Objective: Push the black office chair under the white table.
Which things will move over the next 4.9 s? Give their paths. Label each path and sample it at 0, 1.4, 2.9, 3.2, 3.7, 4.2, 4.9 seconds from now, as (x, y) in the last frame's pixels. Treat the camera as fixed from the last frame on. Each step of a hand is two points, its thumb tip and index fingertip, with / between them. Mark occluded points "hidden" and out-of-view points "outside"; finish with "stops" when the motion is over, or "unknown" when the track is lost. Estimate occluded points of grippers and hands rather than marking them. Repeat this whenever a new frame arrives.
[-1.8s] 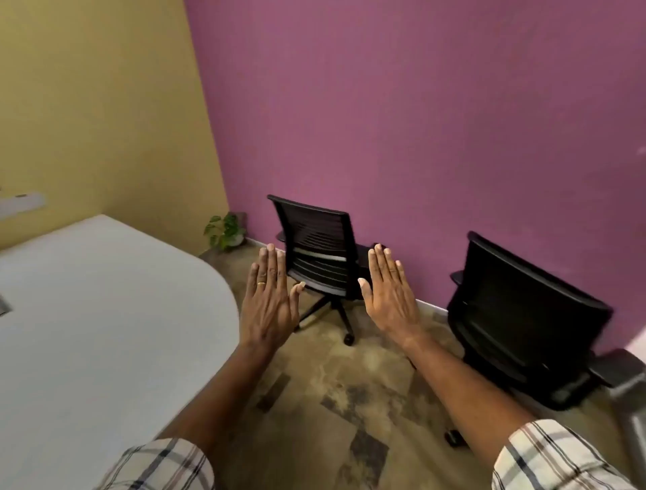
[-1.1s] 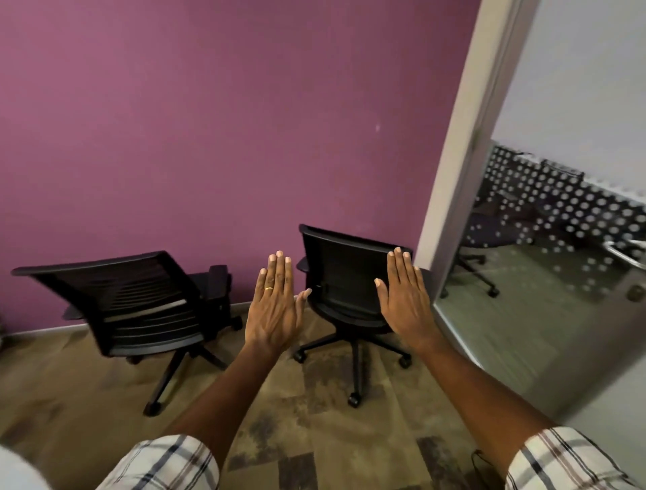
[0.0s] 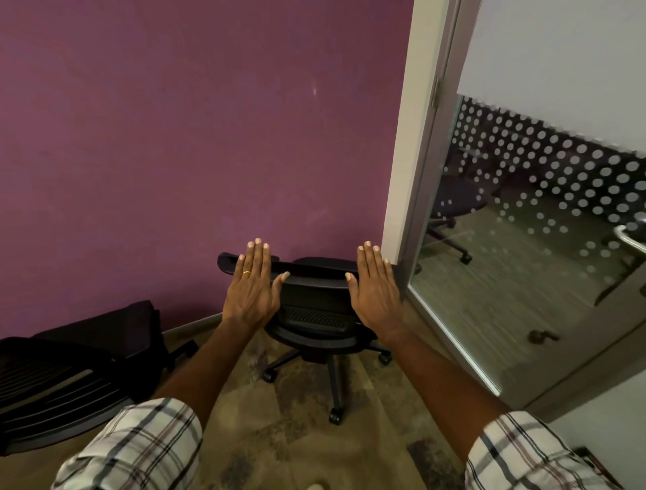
black office chair with solid back: (315, 306) (320, 305) (299, 409) (297, 427) (282, 461) outside outside
left hand: (283, 273)/(263, 248) (277, 265)/(272, 271) (296, 426)/(286, 432) (316, 443)/(303, 452) (332, 460)/(296, 478) outside outside
right hand: (351, 275)/(366, 249) (344, 270)/(348, 289) (361, 349)/(385, 360) (352, 349)/(381, 352) (331, 359)/(354, 357) (292, 396)/(295, 398) (152, 439)/(169, 432)

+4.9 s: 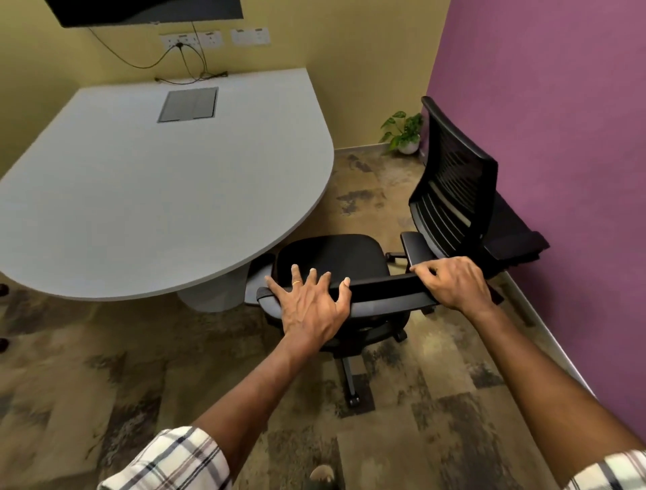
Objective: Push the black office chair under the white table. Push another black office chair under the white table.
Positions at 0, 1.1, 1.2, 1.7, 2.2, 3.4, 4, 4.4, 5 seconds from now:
black office chair with solid back: (338, 293) (329, 237) (330, 235) (335, 213) (338, 208) (328, 184) (325, 180) (329, 180) (322, 169)
left hand: (346, 280)/(328, 271) (356, 178)/(329, 199) (360, 175)/(333, 196) (369, 155)/(339, 167) (387, 139)/(353, 157) (354, 112)/(326, 135) (360, 105)/(327, 128) (360, 104)/(333, 127) (409, 84)/(386, 83)
right hand: (421, 264)/(425, 277) (379, 159)/(389, 172) (382, 156)/(384, 169) (381, 117)/(377, 131) (377, 117)/(391, 125) (343, 93)/(347, 105) (339, 84)/(344, 98) (368, 88)/(364, 89) (446, 98)/(455, 96)

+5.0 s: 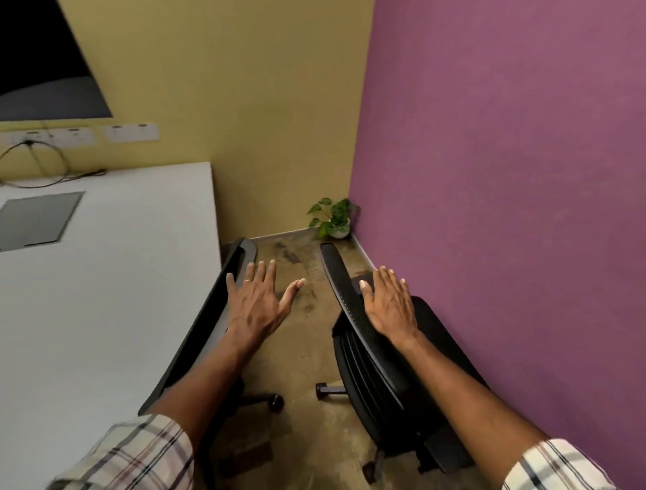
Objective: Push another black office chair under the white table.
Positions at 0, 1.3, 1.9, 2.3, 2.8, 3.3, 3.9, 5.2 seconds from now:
black office chair with slatted mesh back: (394, 364) (392, 352) (397, 364) (413, 387) (419, 374) (406, 328) (389, 267) (319, 203)
left hand: (300, 278)/(272, 258) (357, 270)/(349, 274) (355, 303)/(337, 309) (377, 372)/(378, 353) (429, 370)/(397, 340) (422, 313)/(385, 314) (414, 247)/(388, 263) (345, 173)/(327, 194)
right hand: (365, 283)/(380, 269) (391, 347)/(385, 370) (426, 377)/(427, 403) (505, 420)/(493, 425) (539, 376)/(532, 395) (511, 306)/(493, 319) (454, 232)/(446, 239) (353, 156)/(344, 165)

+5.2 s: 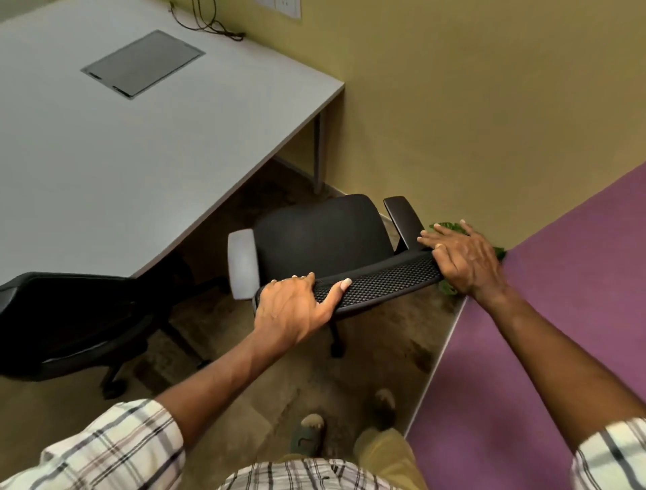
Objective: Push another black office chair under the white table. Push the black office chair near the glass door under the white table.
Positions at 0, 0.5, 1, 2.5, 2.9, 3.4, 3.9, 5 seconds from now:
black office chair with slatted mesh back: (328, 263) (338, 192) (330, 152) (314, 110) (317, 120) (317, 120) (317, 120) hidden
left hand: (345, 282)/(309, 277) (357, 193)/(319, 208) (336, 130)/(303, 162) (297, 96)/(264, 106) (279, 113)/(237, 124) (258, 212)/(198, 249) (219, 392)/(149, 484) outside
right hand: (438, 247)/(422, 241) (411, 153)/(396, 160) (373, 99)/(364, 117) (328, 59)/(315, 68) (323, 68)/(306, 69) (280, 144)/(250, 127) (206, 283)/(154, 280) outside

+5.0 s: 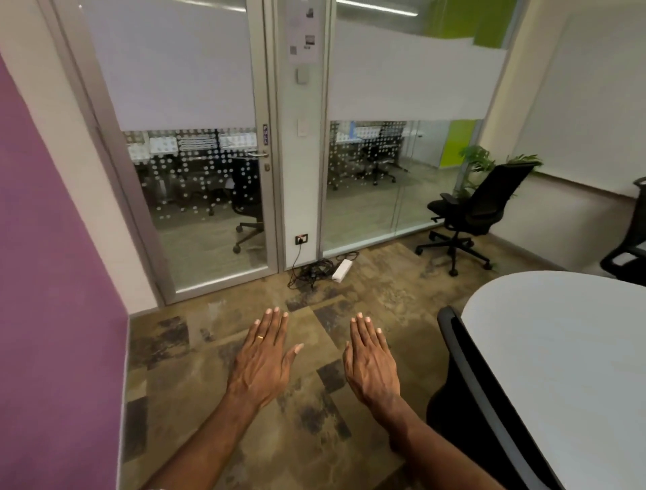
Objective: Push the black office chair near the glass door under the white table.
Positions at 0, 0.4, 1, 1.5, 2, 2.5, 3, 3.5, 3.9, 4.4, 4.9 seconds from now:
left hand: (298, 343)/(282, 312) (312, 277)/(304, 258) (367, 219)/(357, 211) (381, 194)/(376, 189) (406, 181)/(403, 176) (445, 159)/(440, 153) (469, 150)/(465, 146) (492, 145)/(489, 141) (511, 149)/(506, 143) (529, 158)/(519, 153) (533, 162)/(518, 161)
right hand: (349, 342)/(355, 315) (354, 283)/(363, 266) (392, 227)/(400, 217) (404, 207)/(414, 202) (426, 190)/(435, 185) (465, 168)/(473, 167) (490, 160)/(499, 156) (509, 151)/(516, 146) (529, 150)/(534, 147) (534, 154)/(538, 151) (528, 163)/(525, 165)

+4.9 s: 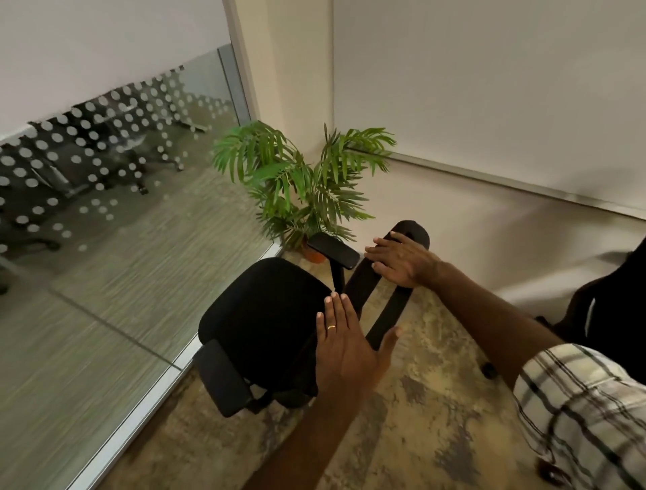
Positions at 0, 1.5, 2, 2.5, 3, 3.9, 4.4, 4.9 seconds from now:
black office chair with loop-top back: (298, 328) (310, 463) outside outside outside outside outside outside
left hand: (396, 326)/(342, 292) outside outside outside outside outside outside outside
right hand: (372, 262)/(365, 253) outside outside outside outside outside outside outside

